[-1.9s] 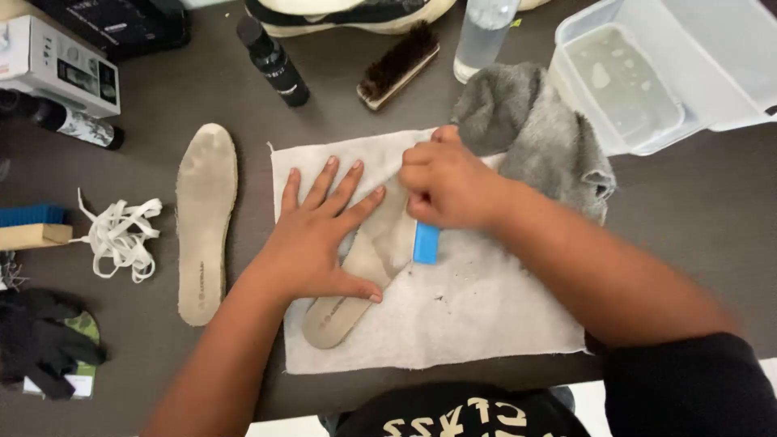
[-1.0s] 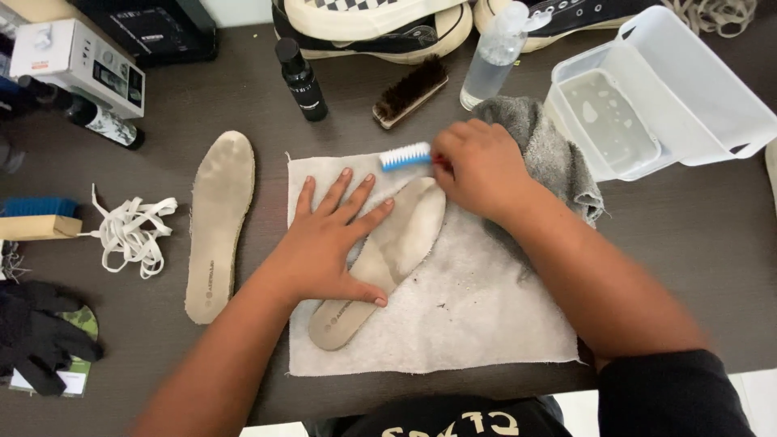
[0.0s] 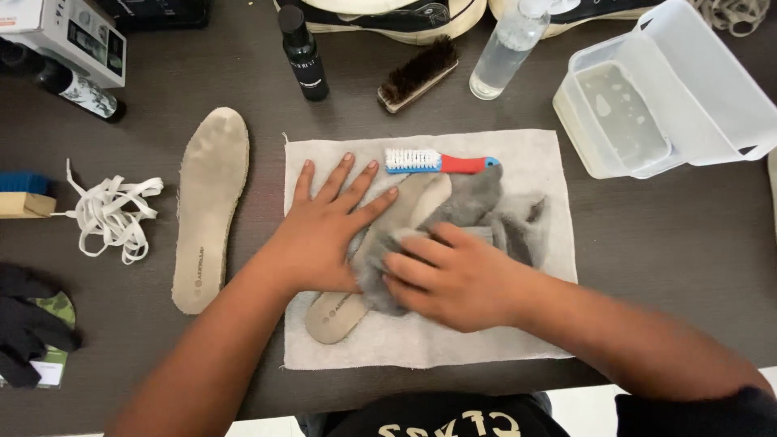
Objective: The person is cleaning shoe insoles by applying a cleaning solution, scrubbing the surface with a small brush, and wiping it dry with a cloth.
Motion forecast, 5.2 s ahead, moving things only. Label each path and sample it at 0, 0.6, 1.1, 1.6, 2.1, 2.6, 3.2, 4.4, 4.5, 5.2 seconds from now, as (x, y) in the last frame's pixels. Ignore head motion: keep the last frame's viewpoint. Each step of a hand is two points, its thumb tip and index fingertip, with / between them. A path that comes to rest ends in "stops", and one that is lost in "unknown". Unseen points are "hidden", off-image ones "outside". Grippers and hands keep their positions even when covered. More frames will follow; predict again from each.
small blue and red scrub brush: (442, 163) (442, 163) (442, 163) (442, 163) (442, 163) (442, 163) (461, 163) (557, 134) (588, 103) (601, 179)
grey microfiber cloth: (467, 218) (513, 200) (501, 221) (545, 192) (512, 212) (542, 198) (558, 148) stops
beige shoe insole: (374, 252) (377, 254) (381, 256) (381, 254) (379, 252) (383, 252) (387, 260) (388, 252) stops
left hand: (379, 284)/(397, 192) (385, 305)/(394, 191) (387, 306)/(396, 193) (392, 298)/(403, 201) (391, 297)/(404, 194) (393, 280)/(398, 210) (388, 226)/(385, 211) (383, 216)/(384, 215) (380, 215)/(384, 210) (387, 221)/(396, 182)
right hand: (394, 290)/(395, 281) (431, 211)/(447, 207) (476, 162)/(492, 161) (442, 188)/(445, 153) (413, 261)/(413, 256) (531, 139)/(551, 120) (460, 172)/(453, 151) (531, 138)/(508, 155) (544, 124)/(518, 129) (574, 151)/(581, 181)

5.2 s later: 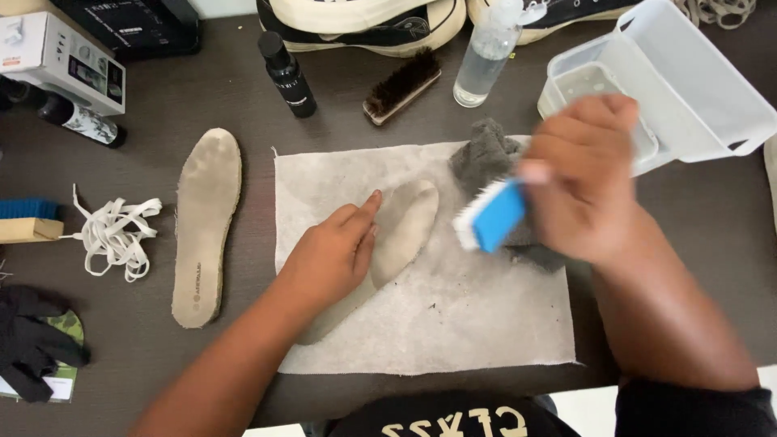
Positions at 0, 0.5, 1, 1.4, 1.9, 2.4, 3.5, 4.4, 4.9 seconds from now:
small blue and red scrub brush: (512, 200) (415, 192) (410, 181) (404, 210) (409, 195) (420, 182) (419, 183) (411, 208) (418, 184)
beige shoe insole: (376, 261) (365, 250) (370, 239) stops
left hand: (371, 232)/(379, 194) (377, 250)/(382, 199) (390, 253)/(388, 190) (394, 251)/(385, 188) (401, 267)/(385, 187) stops
right hand: (531, 162)/(547, 189) (404, 172)/(443, 167) (409, 160)/(422, 160) (394, 193)/(402, 191) (407, 171)/(419, 164) (420, 157)/(433, 151) (417, 158)/(429, 151) (398, 183)/(401, 168) (413, 155)/(428, 153)

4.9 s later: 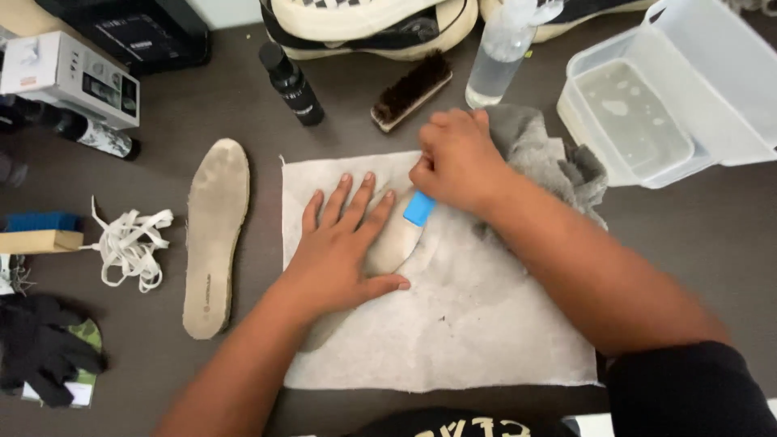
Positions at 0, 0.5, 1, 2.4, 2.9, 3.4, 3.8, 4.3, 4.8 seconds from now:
small blue and red scrub brush: (424, 199) (418, 212) (409, 247) (420, 221) (416, 248) (425, 213) (424, 230) (416, 255) (414, 235)
left hand: (408, 285)/(390, 197) (405, 289)/(374, 191) (408, 295)/(374, 192) (409, 281)/(392, 200) (411, 286)/(391, 208) (410, 283)/(394, 201) stops
right hand: (423, 164)/(438, 161) (411, 179)/(421, 179) (395, 220)/(397, 215) (402, 192)/(417, 192) (391, 222)/(406, 219) (406, 184)/(423, 181) (424, 153)/(438, 155) (394, 220)/(406, 229) (384, 210)/(402, 219)

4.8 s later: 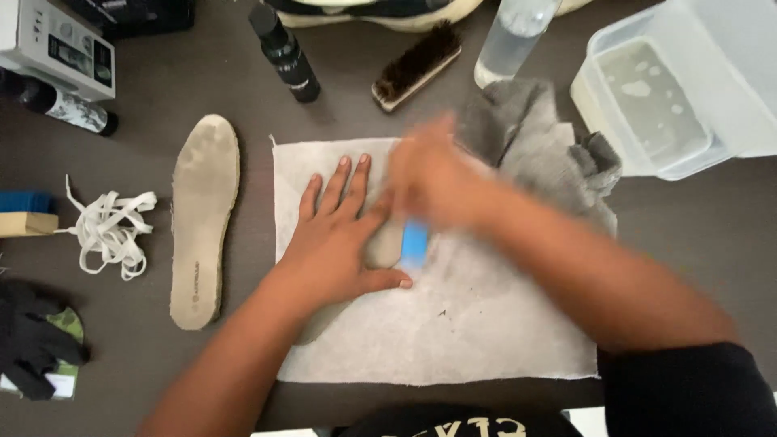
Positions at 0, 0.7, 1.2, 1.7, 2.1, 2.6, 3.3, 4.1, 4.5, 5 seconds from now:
small blue and red scrub brush: (416, 226) (426, 193) (419, 230) (413, 242) (430, 185) (419, 224) (423, 205) (427, 200) (415, 228) (425, 183)
right hand: (385, 199)/(404, 208) (421, 159)/(427, 157) (403, 196)/(409, 205) (397, 209)/(395, 212) (426, 148)/(438, 150) (402, 190)/(413, 196) (416, 170)/(425, 171) (419, 166)/(428, 167) (396, 198)/(405, 201) (410, 127)/(441, 146)

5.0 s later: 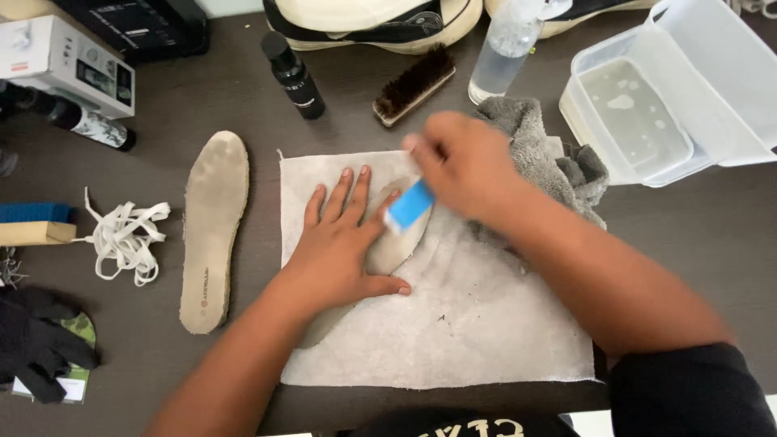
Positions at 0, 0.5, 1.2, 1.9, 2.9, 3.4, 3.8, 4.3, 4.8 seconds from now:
small blue and red scrub brush: (425, 192) (429, 144) (431, 164) (431, 164) (431, 164) (432, 162) stops
grey microfiber cloth: (543, 164) (543, 164) (517, 214) (487, 215) (528, 219) (528, 246) stops
beige shoe insole: (379, 259) (377, 259) (369, 259) (363, 258) (369, 257) (371, 257) (370, 257) (367, 273) (398, 244)
left hand: (409, 294)/(397, 191) (406, 288)/(397, 203) (387, 265)/(395, 208) (388, 282)/(387, 198) (397, 282)/(365, 203) (376, 281)/(362, 211) (372, 280)/(375, 213) (372, 267)/(350, 209) (384, 230)/(386, 218)
right hand: (411, 139)/(440, 156) (433, 160)/(438, 148) (510, 152)/(516, 116) (402, 248)/(408, 237) (509, 129)/(527, 119) (445, 181)/(445, 154) (445, 177)/(447, 154) stops

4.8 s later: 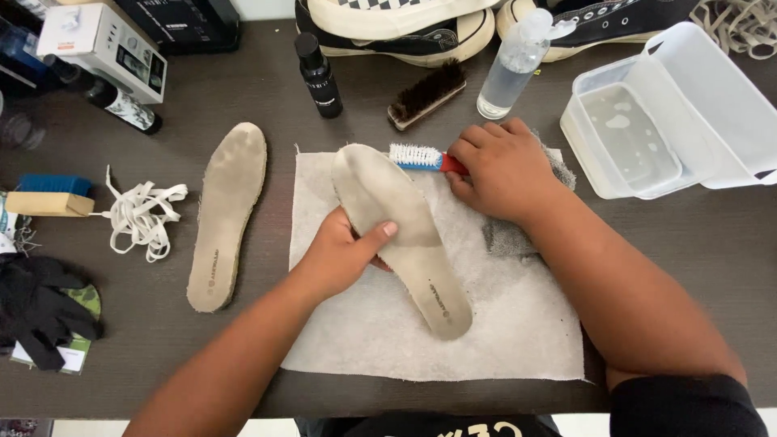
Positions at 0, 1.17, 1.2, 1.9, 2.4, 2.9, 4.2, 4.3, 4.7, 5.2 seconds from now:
small blue and red scrub brush: (443, 161) (456, 210) (457, 211) (451, 222) (474, 201) (695, 141) (658, 151) (656, 152) (657, 152) (669, 143)
beige shoe insole: (404, 239) (381, 246) (381, 246) (379, 248) stops
left hand: (393, 224)/(394, 214) (363, 199)/(376, 183) (363, 198)/(376, 183) (361, 200)/(378, 184) (358, 219)/(376, 179) stops
right hand: (451, 176)/(458, 156) (458, 228)/(482, 227) (458, 231)/(483, 232) (478, 172)/(498, 172) (475, 223)/(485, 205) (706, 163)/(704, 138) (677, 172)/(658, 156) (676, 171)/(660, 154) (673, 171)/(656, 154) (691, 161)/(675, 149)

